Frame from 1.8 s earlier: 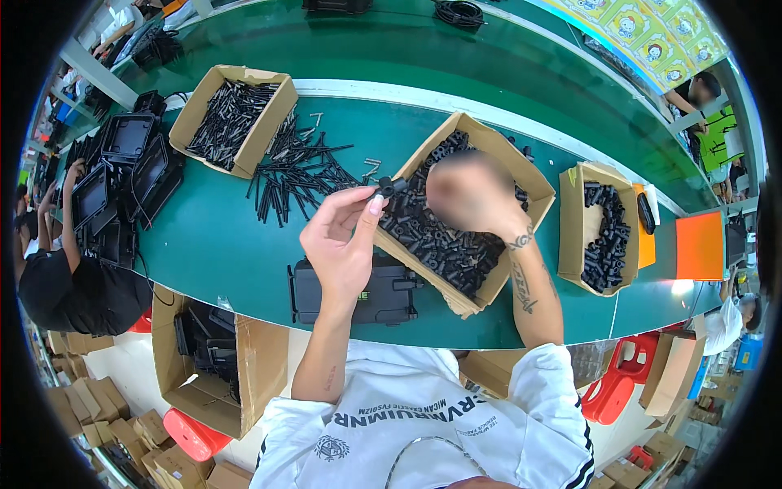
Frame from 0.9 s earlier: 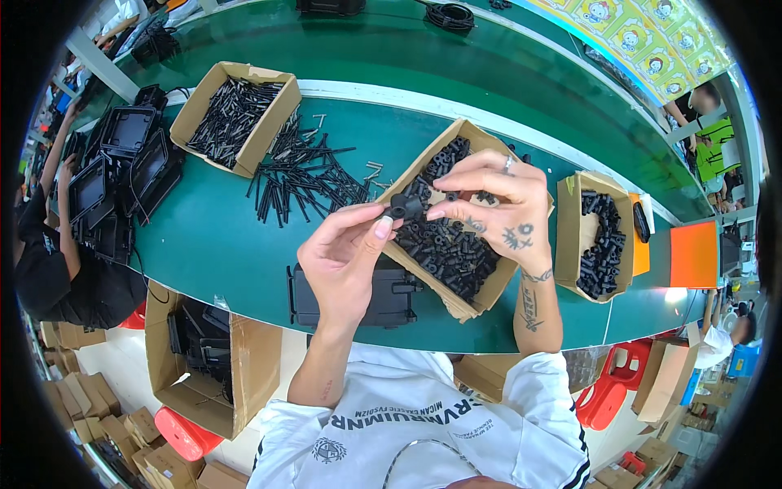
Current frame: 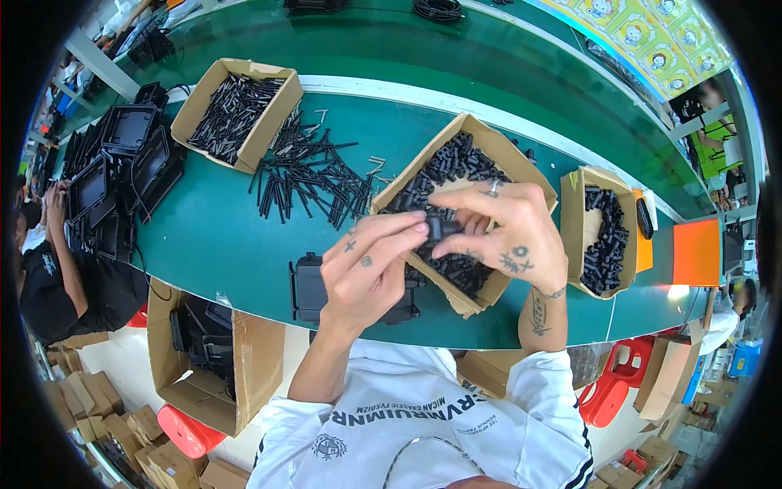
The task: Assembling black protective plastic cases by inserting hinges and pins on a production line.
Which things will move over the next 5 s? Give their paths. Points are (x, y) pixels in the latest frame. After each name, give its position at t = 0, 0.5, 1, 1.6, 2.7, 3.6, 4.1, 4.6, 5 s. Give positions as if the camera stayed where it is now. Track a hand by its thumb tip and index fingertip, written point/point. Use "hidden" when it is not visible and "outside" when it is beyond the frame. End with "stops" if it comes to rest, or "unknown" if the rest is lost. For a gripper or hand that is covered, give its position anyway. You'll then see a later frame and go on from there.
black plastic hinge piece: (440, 229) (437, 248) (446, 346) (428, 302) (433, 297) (426, 298) (423, 299) (416, 298) hidden
left hand: (406, 235)/(421, 227) (416, 250)/(417, 232) (429, 330)/(418, 284) (371, 279)/(370, 262) (379, 285)/(376, 262) (379, 285)/(376, 261) (378, 285)/(376, 261) (377, 286)/(377, 260) (393, 322)/(412, 311)
right hand: (444, 246)/(439, 195) (462, 300)/(434, 222) (460, 367)/(428, 327) (435, 327)/(426, 289) (445, 314)/(433, 289) (440, 313)/(427, 290) (439, 311)/(423, 290) (432, 306)/(422, 292) (431, 307)/(421, 288)

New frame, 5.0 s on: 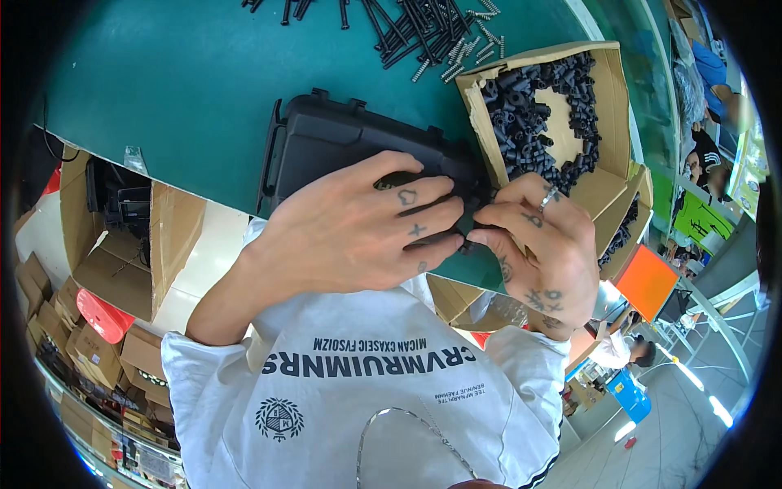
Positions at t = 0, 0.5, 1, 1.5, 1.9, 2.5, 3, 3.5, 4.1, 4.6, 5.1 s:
black plastic case with green logo: (371, 171) (375, 174) (375, 175) (375, 174) (374, 170) (376, 173) (385, 183) (433, 159) outside hidden hidden
black plastic hinge piece: hidden hidden hidden hidden hidden (468, 225) (478, 220) (524, 211) hidden hidden hidden
left hand: (419, 242)/(454, 237) (416, 245)/(452, 235) (414, 240)/(452, 230) (414, 244)/(448, 232) (416, 247)/(445, 233) (405, 239)/(428, 220) (375, 232)/(440, 144) (362, 219)/(478, 109) (310, 111)/(322, 86) (295, 121)/(298, 107) (301, 104)/(315, 88)
right hand: (480, 241)/(487, 216) (480, 238)/(490, 215) (482, 236)/(489, 217) (478, 245)/(475, 219) (476, 243)/(472, 222) (477, 243)/(461, 213) (491, 250)/(504, 182) (484, 253)/(567, 171) (670, 3)/(675, 11) outside outside

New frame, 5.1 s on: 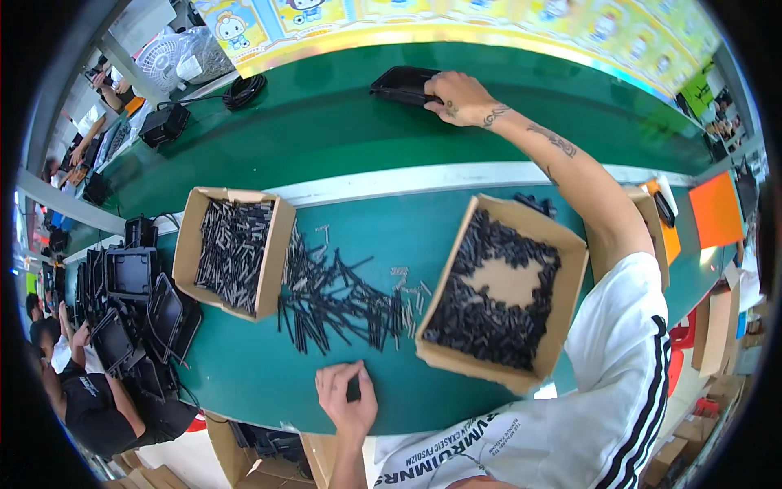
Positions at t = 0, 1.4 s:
black plastic case with green logo: (411, 87) (444, 389)
left hand: (360, 374)/(359, 367) (458, 419)/(462, 374)
right hand: (425, 109)/(430, 94) (519, 302)/(516, 289)

